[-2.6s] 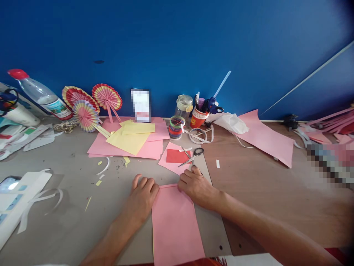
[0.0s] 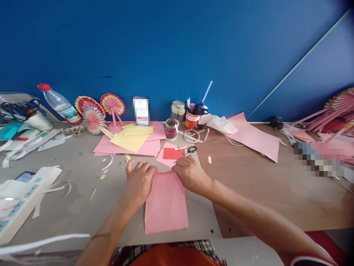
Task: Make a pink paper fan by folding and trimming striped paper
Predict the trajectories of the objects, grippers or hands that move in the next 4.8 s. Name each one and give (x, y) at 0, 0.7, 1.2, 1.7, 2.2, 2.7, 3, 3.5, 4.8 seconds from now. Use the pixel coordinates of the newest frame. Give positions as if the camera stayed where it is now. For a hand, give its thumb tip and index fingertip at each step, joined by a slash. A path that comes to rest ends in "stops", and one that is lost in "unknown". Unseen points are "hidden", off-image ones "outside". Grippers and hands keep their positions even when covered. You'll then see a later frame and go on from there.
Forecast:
pink paper sheet with red and yellow striped edges: (166, 202) (163, 169) stops
left hand: (149, 170)/(155, 174) (150, 191)/(157, 191) (151, 190)/(155, 195) (150, 186)/(153, 193) (149, 184)/(150, 192) (149, 185)/(148, 191) (148, 185)/(147, 192) (145, 185)/(146, 193) (145, 189)/(150, 193)
right hand: (180, 168)/(178, 173) (179, 186)/(180, 191) (178, 186)/(178, 191) (179, 186)/(180, 189) (178, 187)/(180, 188) (178, 187)/(182, 187) (178, 188)/(185, 187) (177, 188)/(185, 188) (182, 189)/(181, 191)

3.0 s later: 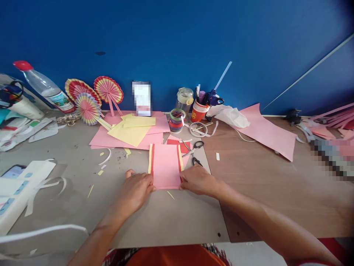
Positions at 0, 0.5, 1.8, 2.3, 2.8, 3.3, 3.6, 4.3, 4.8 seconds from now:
pink paper sheet with red and yellow striped edges: (166, 166) (166, 167) (165, 166) (163, 168) (172, 216) (168, 245) (169, 234) (171, 228) (170, 227)
left hand: (149, 184)/(148, 192) (146, 184)/(148, 192) (146, 188)/(152, 192) (146, 185)/(149, 191) (151, 202)/(154, 200) (136, 212)/(133, 211) (149, 191)/(150, 193) (166, 204)/(176, 193) (162, 206)/(171, 191)
right hand: (182, 187)/(190, 187) (181, 187)/(190, 188) (187, 189)/(185, 191) (185, 179)/(186, 183) (196, 197)/(193, 203) (215, 206)/(212, 217) (187, 189)/(186, 192) (185, 187)/(182, 188) (184, 186)/(184, 189)

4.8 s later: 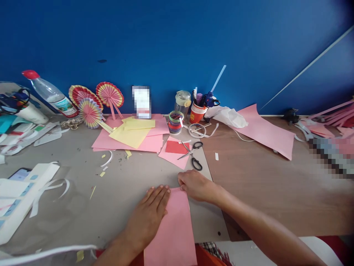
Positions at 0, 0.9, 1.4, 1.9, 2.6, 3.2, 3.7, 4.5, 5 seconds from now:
left hand: (163, 206)/(172, 191) (150, 193)/(155, 190) (145, 200)/(156, 192) (145, 200)/(156, 193) (158, 216)/(158, 204) stops
right hand: (184, 186)/(184, 189) (187, 187)/(187, 189) (186, 187)/(187, 188) (186, 187)/(187, 189) (186, 187)/(185, 189) (187, 188)/(185, 190) (186, 186)/(186, 190) (170, 201)/(167, 194) (188, 188)/(185, 184)

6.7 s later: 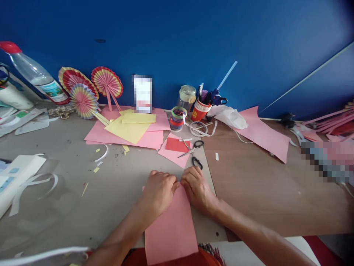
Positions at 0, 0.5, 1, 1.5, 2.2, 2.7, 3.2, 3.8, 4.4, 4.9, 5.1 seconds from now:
pink paper sheet with red and yellow striped edges: (170, 223) (172, 215) (175, 214) (178, 215) (177, 213) (178, 213) (178, 211) (179, 213) stops
left hand: (177, 182)/(174, 190) (177, 172)/(176, 182) (176, 174)/(176, 183) (177, 175)/(177, 184) (176, 175)/(177, 182) (175, 175)/(177, 181) (173, 172)/(175, 180) (178, 174)/(182, 178) stops
right hand: (185, 179)/(183, 186) (182, 174)/(182, 178) (183, 173)/(184, 179) (186, 172)/(183, 175) (187, 176)/(183, 178) (189, 176)/(184, 180) (184, 176)/(184, 162) (186, 177)/(185, 165) (185, 177)/(186, 179) stops

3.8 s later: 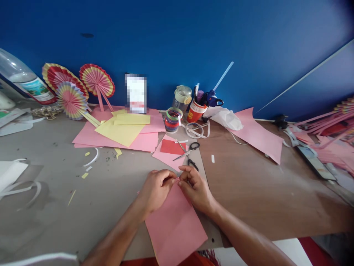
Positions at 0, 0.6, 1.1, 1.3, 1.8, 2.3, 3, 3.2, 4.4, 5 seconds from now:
pink paper sheet with red and yellow striped edges: (174, 222) (175, 220) (176, 220) (176, 222) (175, 220) (176, 220) (174, 218) (176, 218) (163, 210) (163, 211)
left hand: (173, 179)/(177, 182) (171, 178)/(175, 181) (171, 177)/(176, 181) (171, 178)/(176, 183) (172, 176)/(177, 180) (173, 179)/(176, 184) (158, 180)/(162, 182) (152, 185)/(155, 185) (150, 174)/(150, 179) (147, 174)/(149, 178)
right hand: (181, 181)/(180, 169) (180, 182)/(181, 184) (182, 180)/(181, 185) (181, 181)/(181, 186) (181, 180)/(182, 184) (180, 178)/(181, 181) (186, 176)/(184, 180) (187, 177)/(185, 181) (183, 175)/(181, 179) (182, 175)/(182, 178)

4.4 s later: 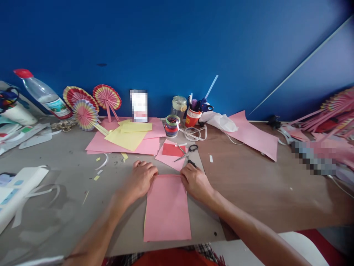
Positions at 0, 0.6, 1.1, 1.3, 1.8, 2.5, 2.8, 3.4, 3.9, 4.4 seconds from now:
left hand: (154, 174)/(155, 179) (151, 174)/(154, 178) (147, 179)/(153, 184) (146, 181)/(153, 186) (144, 188)/(156, 181) (144, 190)/(155, 184) (151, 179)/(154, 186) (150, 183)/(155, 186) (150, 184)/(154, 186) (170, 199)/(168, 178)
right hand: (184, 175)/(183, 178) (183, 175)/(184, 178) (186, 177)/(186, 183) (185, 178)/(186, 185) (189, 182)/(187, 185) (192, 182)/(184, 185) (186, 178)/(184, 183) (179, 177)/(176, 174) (165, 202)/(167, 176) (165, 203)/(167, 175)

